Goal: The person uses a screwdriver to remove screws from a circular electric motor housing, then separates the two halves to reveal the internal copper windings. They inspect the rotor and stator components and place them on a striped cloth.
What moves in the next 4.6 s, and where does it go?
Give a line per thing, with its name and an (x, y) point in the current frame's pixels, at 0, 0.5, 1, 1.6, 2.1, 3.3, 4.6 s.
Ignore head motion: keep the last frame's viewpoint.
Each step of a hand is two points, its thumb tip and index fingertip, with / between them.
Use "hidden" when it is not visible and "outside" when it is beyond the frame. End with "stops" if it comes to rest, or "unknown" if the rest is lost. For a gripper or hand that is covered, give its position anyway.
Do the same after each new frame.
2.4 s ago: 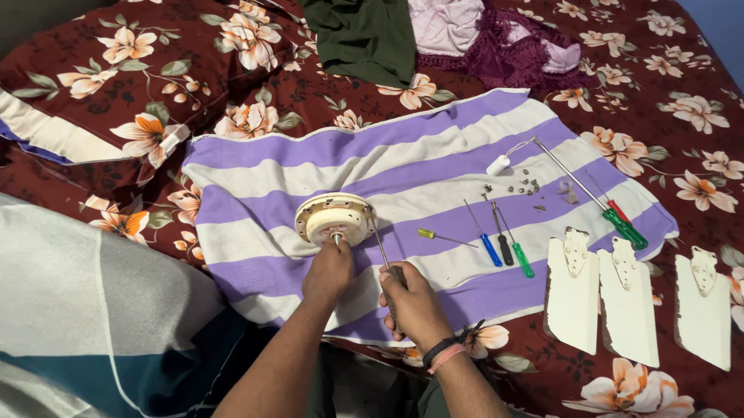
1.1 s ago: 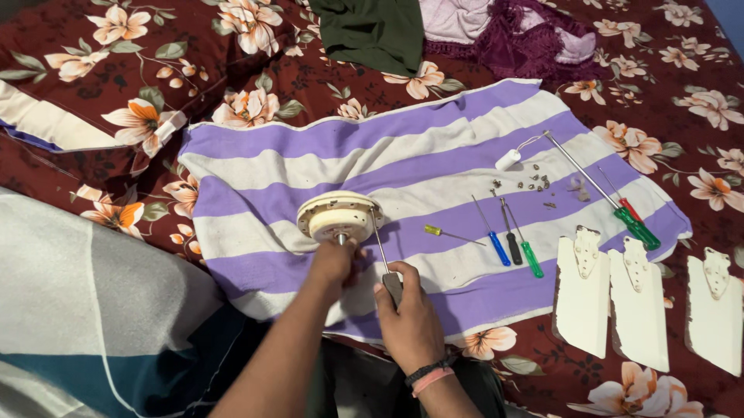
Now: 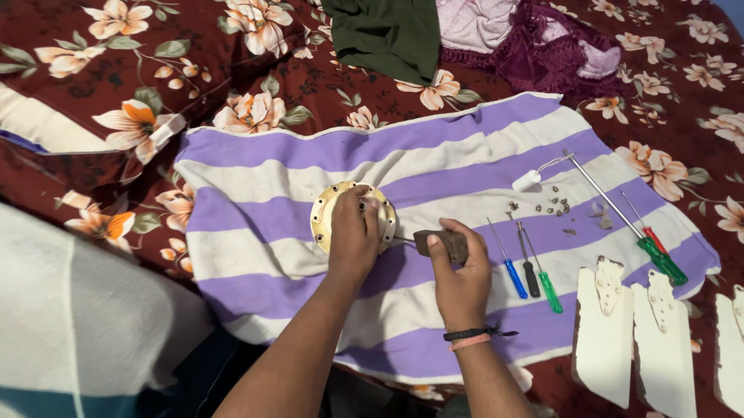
wooden-handled screwdriver: (423, 243) (478, 221) (442, 220) (439, 219) (434, 221) (519, 232) (457, 288)
motor housing half with copper windings: (353, 221) (374, 240) (374, 245) (376, 246) (371, 239) (367, 205) (352, 232)
left hand: (371, 199)/(367, 192) (378, 191)/(377, 223) (370, 190)/(370, 216) (383, 205)/(388, 214) (398, 203)/(402, 212) (335, 136)/(345, 158) (270, 232)/(292, 228)
right hand: (432, 240)/(443, 225) (540, 196)/(493, 201) (456, 188)/(431, 200) (458, 183)/(435, 200) (455, 194)/(428, 212) (631, 210)/(560, 218) (331, 290)/(408, 184)

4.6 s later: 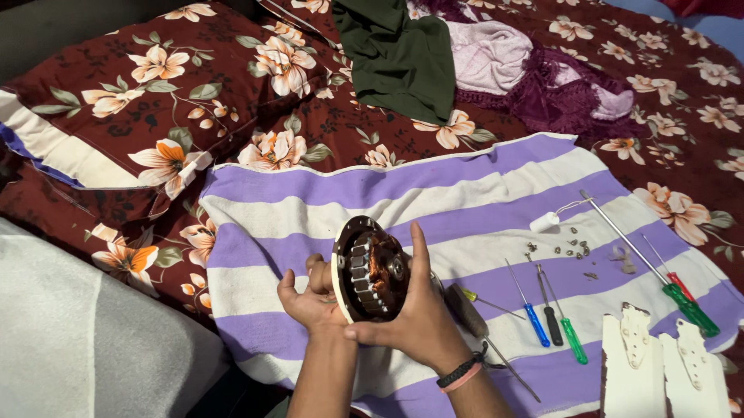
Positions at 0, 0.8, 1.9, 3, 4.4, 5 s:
motor housing half with copper windings: (370, 273) (405, 269) (360, 224) (374, 239) (390, 250) (390, 250)
round hollow motor cover: (396, 306) (396, 306) (396, 306) (407, 326) (411, 336) outside
left hand: (289, 271)/(310, 268) (359, 239)/(387, 256) (317, 231)/(333, 221) (328, 237)/(339, 235) (340, 308)/(384, 296) (276, 395)/(365, 334)
right hand: (352, 335)/(424, 228) (377, 313)/(445, 221) (446, 305)/(453, 286) (450, 343)/(450, 325) (471, 325)/(471, 292) outside

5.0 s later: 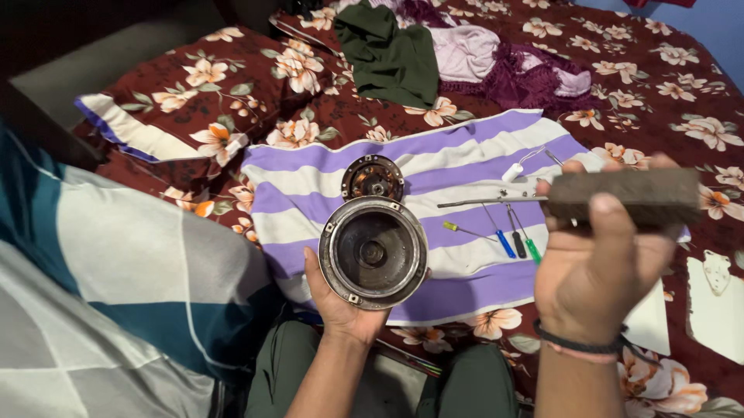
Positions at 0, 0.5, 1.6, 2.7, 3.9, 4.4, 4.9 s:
wooden-handled screwdriver: (575, 199) (503, 317) (588, 387) (655, 414) (608, 360) (614, 361) (579, 370)
round hollow motor cover: (373, 252) (393, 303) (419, 328) (423, 328) (444, 332) (450, 331) (450, 340)
left hand: (305, 250)/(357, 225) (299, 305)/(377, 263) (317, 314)/(404, 283) (325, 325)/(409, 287) (351, 311)/(427, 287) (359, 304)/(445, 286) (360, 303)/(442, 287)
right hand: (592, 204)/(647, 170) (524, 355)/(564, 312) outside/(697, 411) outside/(681, 383) (640, 414)/(724, 360) (603, 391)/(733, 375) (556, 394)/(659, 366)

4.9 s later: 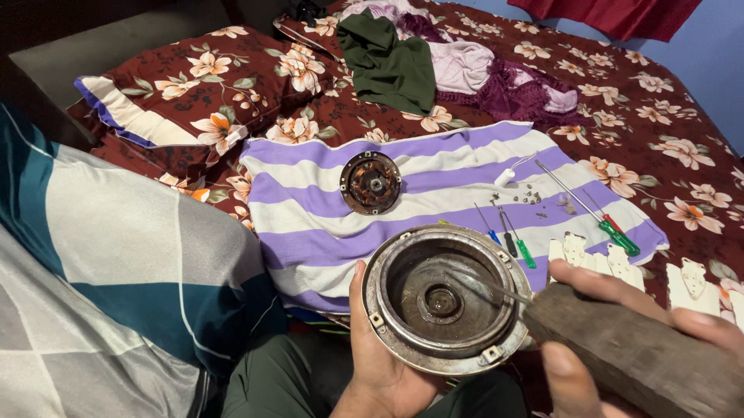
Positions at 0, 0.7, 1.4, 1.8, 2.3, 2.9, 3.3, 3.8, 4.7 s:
wooden-handled screwdriver: (564, 320) (593, 338) (592, 326) (595, 314) (570, 294) (579, 298) (611, 291) (687, 334) (568, 228)
round hollow motor cover: (445, 300) (451, 301) (441, 292) (439, 308) (420, 298) (418, 294) (415, 291) (425, 314) (423, 309)
left hand: (360, 264)/(439, 248) (364, 269)/(436, 257) (360, 264)/(422, 251) (371, 275)/(426, 259) (347, 283)/(402, 256) (336, 276)/(410, 246) (336, 279)/(408, 255) (332, 295)/(403, 272) (342, 287)/(412, 261)
right hand: (546, 328)/(637, 293) (586, 348)/(642, 299) (582, 318)/(653, 271) (624, 312)/(707, 287) (592, 299)/(649, 254) (619, 314)/(657, 275) (662, 325)/(685, 287) (740, 383)/(727, 339) (605, 256)/(688, 202)

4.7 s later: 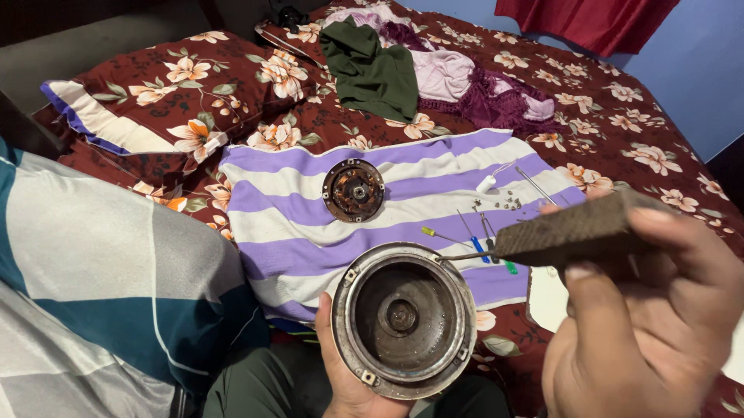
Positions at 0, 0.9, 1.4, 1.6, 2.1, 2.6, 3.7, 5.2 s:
wooden-handled screwdriver: (541, 240) (525, 201) (540, 211) (585, 233) (620, 257) (482, 271) (442, 212) (418, 222)
round hollow motor cover: (402, 319) (397, 309) (380, 286) (387, 287) (387, 275) (376, 277) (414, 184) (413, 193)
left hand: (321, 298)/(392, 270) (334, 293)/(397, 270) (289, 279)/(352, 246) (292, 281)/(345, 241) (302, 271)/(340, 229) (326, 270)/(357, 249) (395, 190)/(404, 196) (327, 182)/(332, 187)
right hand: (576, 268)/(651, 217) (497, 231)/(545, 169) (542, 200)/(581, 176) (500, 199)/(546, 187) (475, 210)/(490, 191) (481, 274)/(486, 255) (444, 245)/(447, 238) (414, 255)/(433, 241)

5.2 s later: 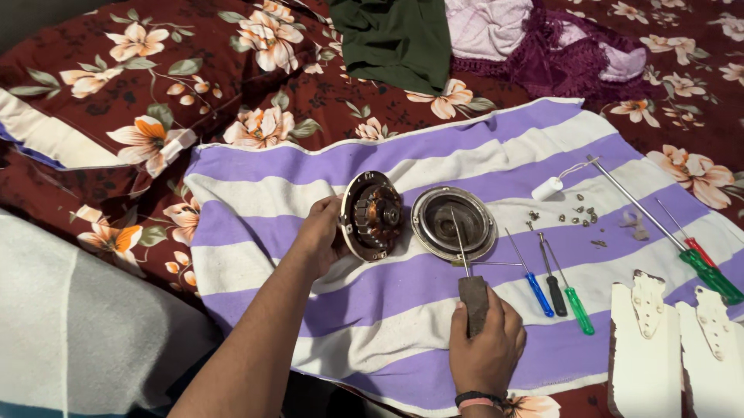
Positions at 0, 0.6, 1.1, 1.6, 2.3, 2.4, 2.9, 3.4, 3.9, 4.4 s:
wooden-handled screwdriver: (472, 289) (474, 293) (476, 298) outside outside outside hidden hidden hidden hidden
motor housing half with copper windings: (372, 216) (374, 226) (361, 259) (376, 355) outside outside outside outside outside outside
left hand: (336, 198)/(344, 201) (333, 204)/(377, 205) (305, 259)/(355, 242) (296, 361)/(363, 316) outside outside outside outside outside outside
right hand: (460, 308)/(489, 287) (460, 308)/(490, 286) (458, 308)/(495, 281) (349, 403)/(415, 284) outside/(540, 365) outside/(568, 377) outside outside outside outside

